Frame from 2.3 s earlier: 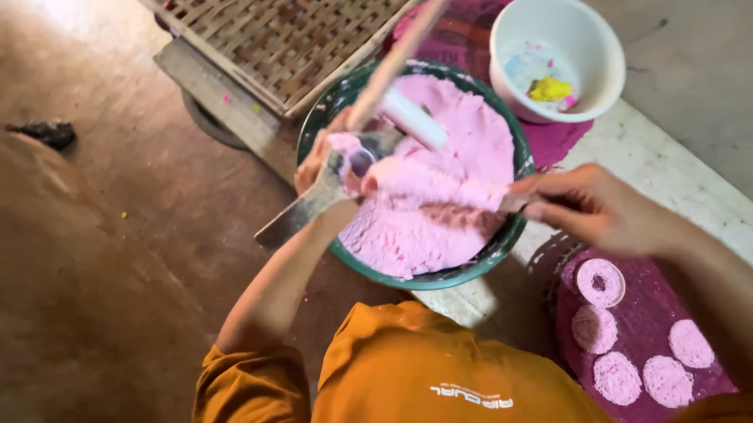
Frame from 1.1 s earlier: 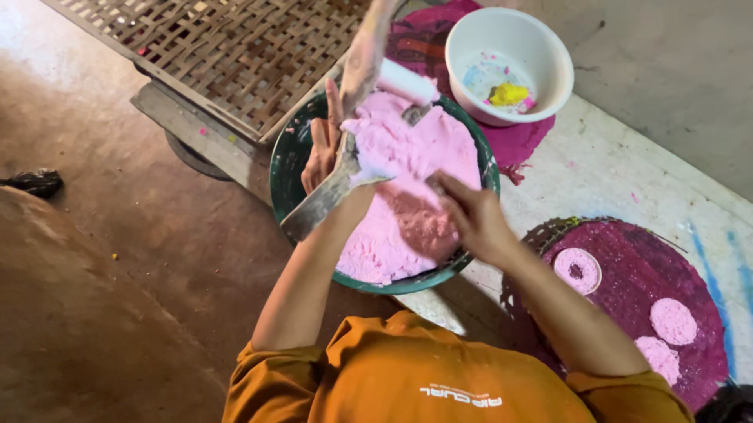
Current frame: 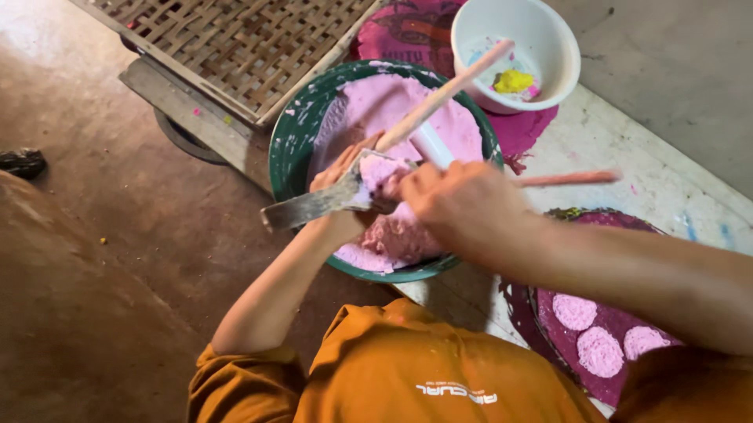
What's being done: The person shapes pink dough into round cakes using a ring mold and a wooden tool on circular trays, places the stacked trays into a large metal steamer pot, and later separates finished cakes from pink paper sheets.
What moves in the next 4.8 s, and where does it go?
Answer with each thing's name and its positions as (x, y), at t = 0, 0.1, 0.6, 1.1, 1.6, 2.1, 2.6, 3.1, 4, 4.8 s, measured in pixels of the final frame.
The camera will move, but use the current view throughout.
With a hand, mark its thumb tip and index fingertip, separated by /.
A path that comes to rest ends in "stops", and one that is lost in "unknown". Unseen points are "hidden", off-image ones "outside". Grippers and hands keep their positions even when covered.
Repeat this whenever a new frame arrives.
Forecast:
wooden dough press with brass barrel: (374, 176) (377, 180) (389, 188) (406, 172) (394, 139) (385, 126) (459, 191) (547, 332) (632, 289) (612, 255)
wooden-handled spatula: (518, 182) (507, 196) (521, 217) (579, 209) (454, 174) (439, 191) (414, 204) (390, 216) stops
left hand: (393, 194)/(381, 143) (399, 197)/(387, 152) (387, 193)/(387, 138) (417, 193)/(411, 142) (398, 152)/(383, 114) (383, 133)/(349, 84) (453, 241)/(471, 213) (527, 347)/(519, 312) (598, 184)/(645, 178) (575, 151)/(614, 169)
right hand: (432, 199)/(432, 190) (425, 211)/(422, 199) (433, 216)/(429, 205) (476, 198)/(473, 189) (465, 202)/(462, 169) (455, 213)/(446, 195) (530, 196)/(497, 162) (613, 405)/(679, 400) (677, 336)/(622, 353) (648, 305)/(601, 325)

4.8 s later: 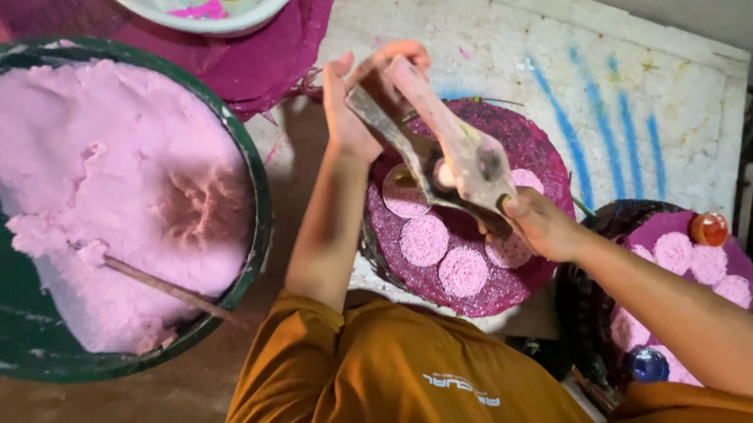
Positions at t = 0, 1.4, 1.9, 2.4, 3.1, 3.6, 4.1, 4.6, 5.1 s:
wooden dough press with brass barrel: (453, 165) (668, 295) (529, 245) (497, 192) (495, 181) (503, 173) (517, 172) (627, 224) (655, 260)
thin white ring mold: (407, 192) (470, 198) (468, 212) (468, 212) (468, 212) (468, 212) (468, 212) (463, 204) (456, 112)
round woven tray with magenta liner: (466, 208) (466, 208) (466, 208) (466, 208) (466, 208) (466, 208) (466, 208) (466, 208) (469, 188)
left hand: (349, 61)/(406, 60) (449, 222)/(482, 151) (460, 152)/(526, 123) (411, 119)/(430, 117) (421, 98)/(434, 104) (426, 99)/(443, 104) (424, 84)/(456, 102) (467, 237)/(464, 169) (396, 102)/(399, 90)
right hand: (509, 199)/(483, 225) (683, 378)/(606, 284) (579, 276)/(522, 274) (547, 214)/(535, 260) (529, 210)/(522, 226) (540, 203)/(540, 240) (553, 219)/(529, 212) (672, 310)/(586, 270) (679, 335)/(593, 285)

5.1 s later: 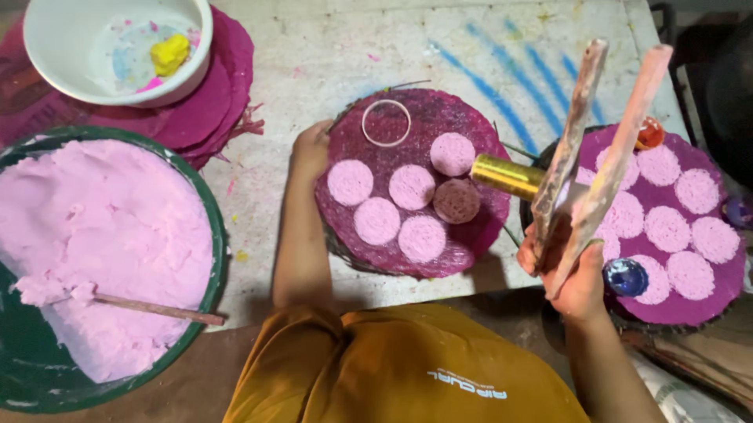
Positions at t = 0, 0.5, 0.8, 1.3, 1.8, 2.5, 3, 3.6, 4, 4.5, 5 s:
wooden dough press with brass barrel: (571, 188) (532, 192) (536, 203) (528, 209) (400, 180) (388, 174) (412, 170) outside outside outside outside
wooden-handled spatula: (147, 307) (147, 307) (147, 307) (147, 307) (147, 307) (147, 307) (147, 307) (147, 307) (147, 307) (150, 320) (66, 267)
thin white ring mold: (386, 122) (386, 122) (366, 192) (384, 201) (377, 219) stops
round woven tray with magenta liner: (415, 182) (418, 196) stops
left hand: (329, 130)/(332, 120) (339, 225)/(325, 199) (344, 186)/(341, 175) (370, 185)/(359, 173) (296, 132)/(318, 143) (299, 134)/(314, 150) (339, 186)/(354, 169) outside outside outside outside
right hand: (610, 247)/(534, 230) (577, 245)/(512, 230) (577, 265)/(514, 254) (560, 265)/(504, 255) (443, 181)/(467, 218) (422, 182)/(440, 193) (462, 183)/(470, 184) outside (167, 403)/(140, 384) (119, 337)/(115, 313) (45, 323)/(62, 306)

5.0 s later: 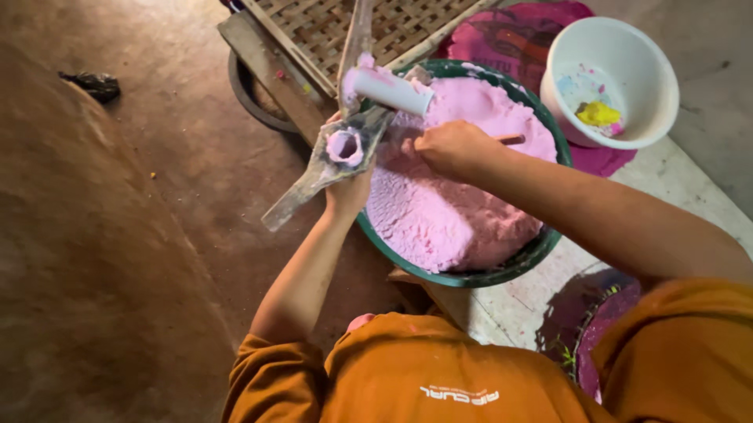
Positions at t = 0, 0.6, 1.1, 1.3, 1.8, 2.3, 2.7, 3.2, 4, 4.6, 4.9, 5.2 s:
wooden dough press with brass barrel: (347, 129) (368, 123) (451, 161) (449, 159) (442, 118) (452, 150) (436, 203) (451, 182) (432, 148) (426, 152) (450, 161) (422, 152)
wooden-handled spatula: (465, 143) (526, 194) (620, 181) (674, 214) (517, 226) (585, 209) (601, 239) (665, 201) (656, 221) (695, 228) (684, 213) (671, 242)
left hand: (375, 139)/(348, 112) (383, 127)/(364, 97) (462, 188)/(461, 165) (457, 187)/(456, 168) (455, 133)/(454, 111) (452, 151)/(450, 99) (452, 202)/(453, 195) (473, 202)/(473, 160) (445, 163)/(439, 125) (436, 167)/(442, 129) (469, 171)/(465, 135) (441, 152)/(437, 137)
right hand: (418, 151)/(427, 152) (539, 207)/(514, 191) (528, 195)/(521, 187) (583, 218)/(568, 193) (525, 242)/(517, 208) (575, 221)/(558, 205) (515, 246)/(507, 229) (544, 207)/(535, 201) (550, 191)/(554, 190) (596, 222)/(574, 212) (566, 217)/(553, 207) (556, 219)/(535, 192)

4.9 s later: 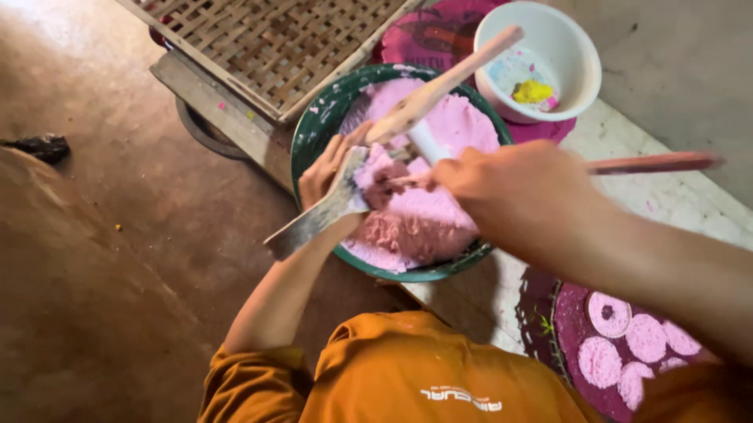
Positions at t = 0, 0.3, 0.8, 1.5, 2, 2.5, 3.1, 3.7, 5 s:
wooden dough press with brass barrel: (367, 165) (343, 161) (326, 128) (332, 95) (578, 307) (630, 339) (658, 329) (642, 320) outside
wooden-handled spatula: (571, 169) (562, 198) (440, 211) (364, 208) (315, 206) stops
thin white ring mold: (609, 314) (609, 314) (609, 314) (609, 314) (609, 314) (609, 314) (609, 314) (609, 314) (609, 296)
left hand: (388, 170)/(374, 137) (360, 157)/(354, 144) (348, 125)/(324, 94) (364, 126)/(355, 101) (538, 329)/(555, 287) (621, 370)/(633, 351) (636, 221)/(661, 235) (641, 214)/(673, 232) (570, 318)/(589, 254)
right hand: (476, 194)/(465, 188) (463, 199)/(440, 178) (442, 220)/(421, 190) (425, 189)/(421, 141) (687, 354)/outside (673, 393)/(692, 324) (693, 389)/(634, 402) (662, 377)/(632, 409) outside/(677, 417)

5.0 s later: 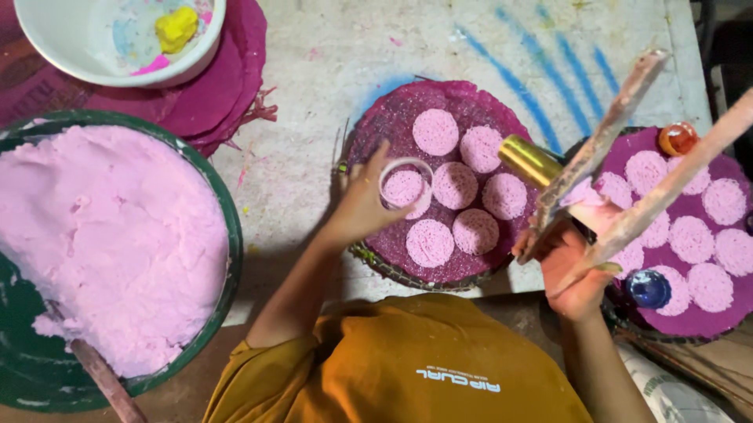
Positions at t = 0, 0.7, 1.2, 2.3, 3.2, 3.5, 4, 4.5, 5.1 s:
wooden dough press with brass barrel: (588, 206) (442, 169) (395, 127) (400, 112) (522, 130) (564, 139) (529, 57) (511, 55) (511, 55)
thin white ring mold: (406, 183) (391, 163) (379, 148) (379, 148) (388, 151) (389, 138) (303, 207) (307, 212) (307, 212)
round woven tray with magenta liner: (439, 186) (439, 186) (439, 186) (439, 186) (439, 186) (439, 186) (439, 186) (440, 183) (640, 178)
left hand: (412, 210)/(382, 139) (311, 85)/(384, 43) (274, 69)/(295, 71) (306, 48)/(322, 53) (385, 180)/(396, 109) (388, 173)/(388, 106) (320, 222)/(278, 172) (354, 209)/(359, 197) (401, 123)/(412, 83)
right hand: (621, 272)/(540, 218) (501, 177)/(478, 207) (438, 135)/(459, 183) (441, 123)/(459, 159) (555, 189)/(505, 170) (598, 192)/(542, 173) (519, 91)/(556, 85) (527, 112)/(537, 115) (701, 142)/(693, 106)

